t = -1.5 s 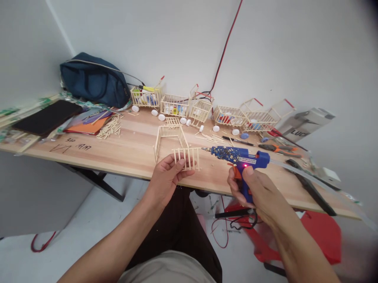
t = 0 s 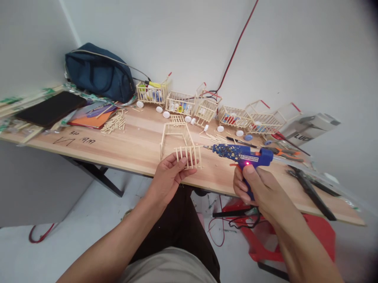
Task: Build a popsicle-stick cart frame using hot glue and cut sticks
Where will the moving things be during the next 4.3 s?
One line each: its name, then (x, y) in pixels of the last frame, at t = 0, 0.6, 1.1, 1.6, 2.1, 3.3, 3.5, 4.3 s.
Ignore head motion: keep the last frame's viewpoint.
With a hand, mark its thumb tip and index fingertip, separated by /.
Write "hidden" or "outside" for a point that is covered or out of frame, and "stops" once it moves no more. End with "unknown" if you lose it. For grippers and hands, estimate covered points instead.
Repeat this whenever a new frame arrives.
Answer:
blue hot glue gun: (245, 156) (244, 155) (242, 153) (241, 151) (242, 150) (242, 147) stops
left hand: (190, 159)/(189, 156) (188, 158)/(187, 155) (186, 158)/(186, 155) (186, 157)/(186, 154) (186, 156)/(186, 152) (186, 154)/(186, 151) stops
right hand: (242, 165)/(244, 187) (239, 166)/(244, 186) (237, 164)/(243, 185) (236, 163)/(242, 184) (236, 161)/(243, 184) (235, 158)/(243, 183) stops

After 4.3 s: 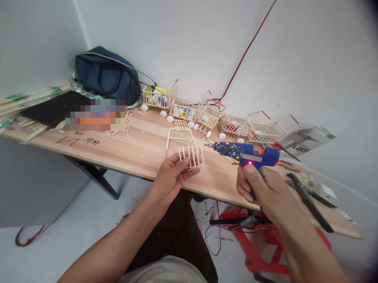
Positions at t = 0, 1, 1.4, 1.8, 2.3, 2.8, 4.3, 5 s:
blue hot glue gun: (248, 156) (248, 153) (249, 154) (257, 156) (253, 160) (249, 161) (250, 160) (246, 158)
slatted wooden stick panel: (192, 157) (192, 156) (191, 156) (188, 146) (187, 143) (185, 143) stops
left hand: (192, 158)/(191, 155) (192, 157)/(192, 153) (191, 156)/(192, 152) (190, 151)/(188, 146) (190, 146)/(189, 143) (189, 146)/(187, 142) stops
right hand: (241, 165)/(247, 191) (241, 163)/(248, 189) (241, 164)/(248, 190) (248, 166)/(254, 192) (245, 172)/(253, 199) (243, 171)/(252, 200) (241, 171)/(253, 200) (239, 170)/(253, 200)

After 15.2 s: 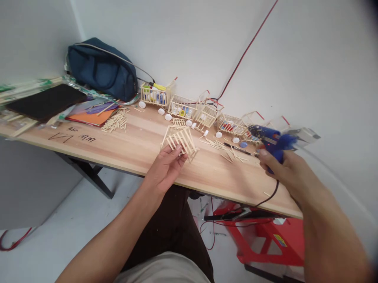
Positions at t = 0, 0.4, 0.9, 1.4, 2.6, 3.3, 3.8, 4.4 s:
blue hot glue gun: (273, 142) (263, 165) (260, 169) stops
slatted wooden stick panel: (181, 144) (183, 143) (187, 144) (185, 145) (184, 153) stops
left hand: (184, 145)/(181, 142) (185, 146)/(182, 142) (190, 149)/(186, 143) (188, 149)/(184, 143) (183, 157)/(182, 156) (184, 156)/(182, 154) (183, 156)/(181, 156) (183, 156)/(180, 158)
right hand: (258, 152)/(261, 160) (262, 174)/(263, 169) (265, 176)/(261, 166) (275, 169)/(272, 165) (199, 151)/(198, 150) (202, 149)/(201, 148) (203, 148)/(201, 151) (202, 148)/(201, 151)

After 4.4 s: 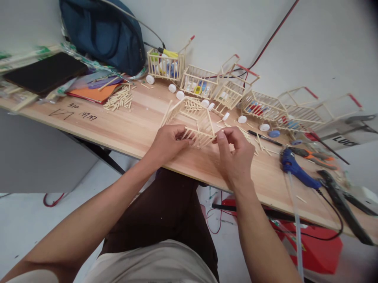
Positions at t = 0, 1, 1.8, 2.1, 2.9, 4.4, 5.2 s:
slatted wooden stick panel: (197, 138) (194, 136) (194, 136) (193, 135) (192, 134) stops
right hand: (220, 134)/(218, 138) (219, 132)/(218, 135) (218, 132)/(218, 136) (218, 132)/(217, 136) (215, 132)/(214, 137) (208, 146)/(205, 144) (203, 143)/(203, 145)

